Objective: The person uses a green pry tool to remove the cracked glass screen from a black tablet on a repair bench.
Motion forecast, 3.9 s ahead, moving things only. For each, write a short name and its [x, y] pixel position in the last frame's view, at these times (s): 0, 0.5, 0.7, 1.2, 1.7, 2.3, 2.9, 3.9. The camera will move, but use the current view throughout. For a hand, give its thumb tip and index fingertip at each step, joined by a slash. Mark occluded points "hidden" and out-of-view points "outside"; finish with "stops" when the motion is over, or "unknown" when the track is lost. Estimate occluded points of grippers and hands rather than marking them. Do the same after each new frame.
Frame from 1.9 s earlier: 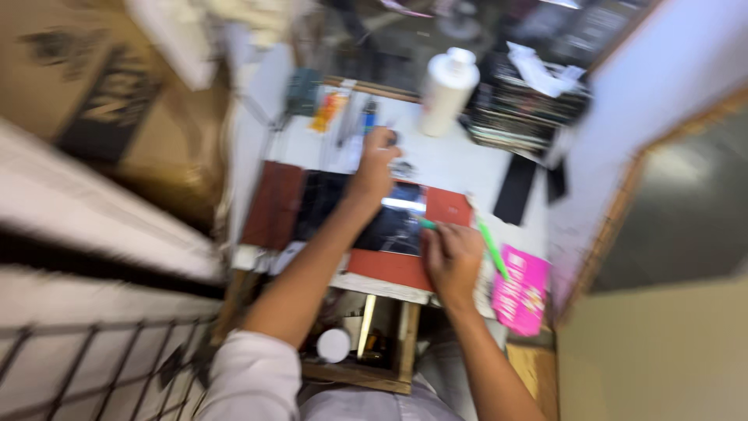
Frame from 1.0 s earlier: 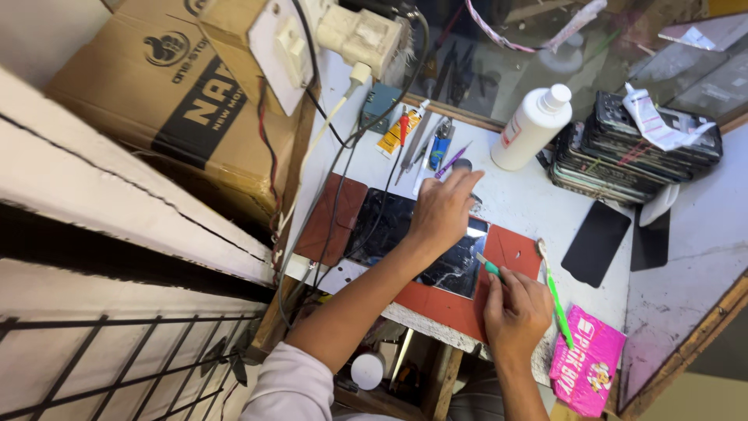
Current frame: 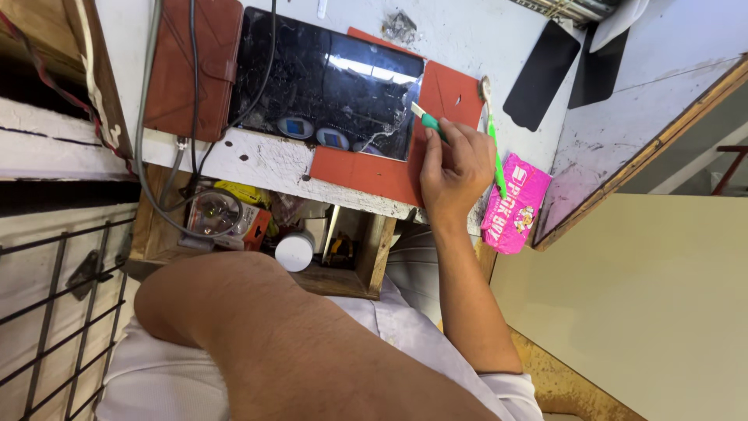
left hand: [409, 403]/[397, 369] [416, 400]/[411, 380] [420, 153]/[405, 154] [406, 137]/[391, 90] [407, 136]/[390, 88] [408, 136]/[393, 85] [409, 135]/[394, 83] [399, 124]/[386, 84]

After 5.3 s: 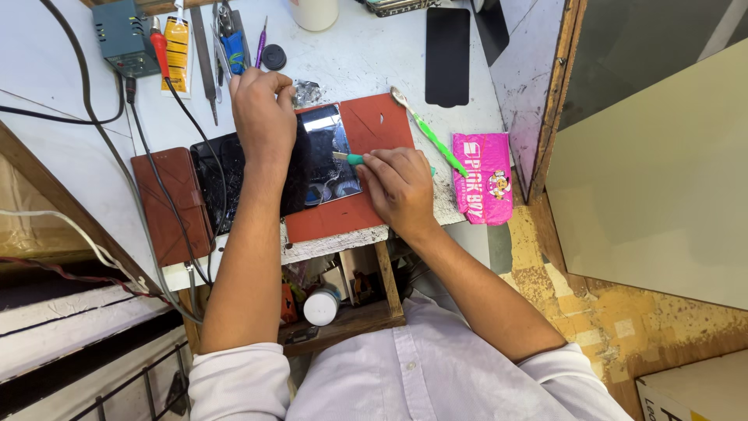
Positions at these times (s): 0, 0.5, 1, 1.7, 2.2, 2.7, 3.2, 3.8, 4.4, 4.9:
left hand: [289, 90]/[288, 89] [320, 150]/[296, 128] [352, 177]/[305, 141] [355, 179]/[304, 137] [353, 177]/[303, 137] [350, 175]/[302, 137] [350, 176]/[303, 137] [352, 176]/[305, 134] [353, 177]/[301, 135] [329, 167]/[303, 139]

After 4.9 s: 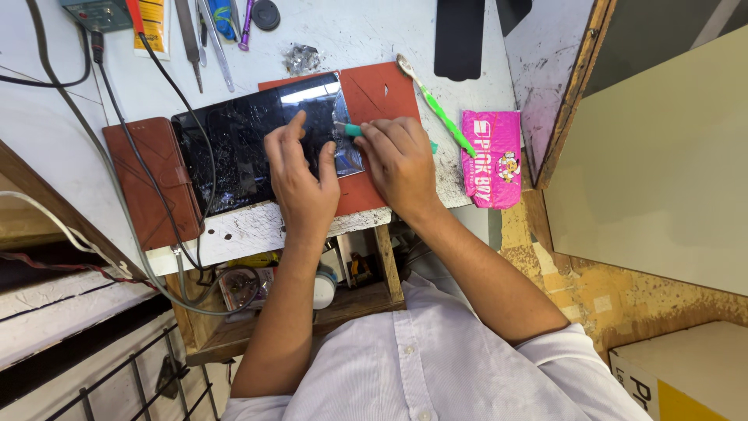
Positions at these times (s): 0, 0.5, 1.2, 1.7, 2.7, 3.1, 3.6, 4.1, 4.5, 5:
green pry tool with metal blade: [354, 131] [346, 143] [358, 131] [361, 126] [354, 135] [350, 137] [355, 144] [345, 146] stops
left hand: [330, 143]/[301, 111] [326, 139]/[320, 134] [287, 49]/[284, 51] [289, 50]/[273, 49] [350, 148]/[309, 104] [329, 144]/[315, 130] [282, 40]/[292, 28] [345, 156]/[301, 125] [350, 162]/[299, 126] [352, 161]/[300, 120]
right hand: [359, 140]/[364, 126] [352, 153]/[357, 139] [362, 138]/[369, 126] [366, 135]/[373, 125] [360, 144]/[365, 137] [357, 143]/[362, 136] [359, 149]/[367, 143] [354, 152]/[356, 144] stops

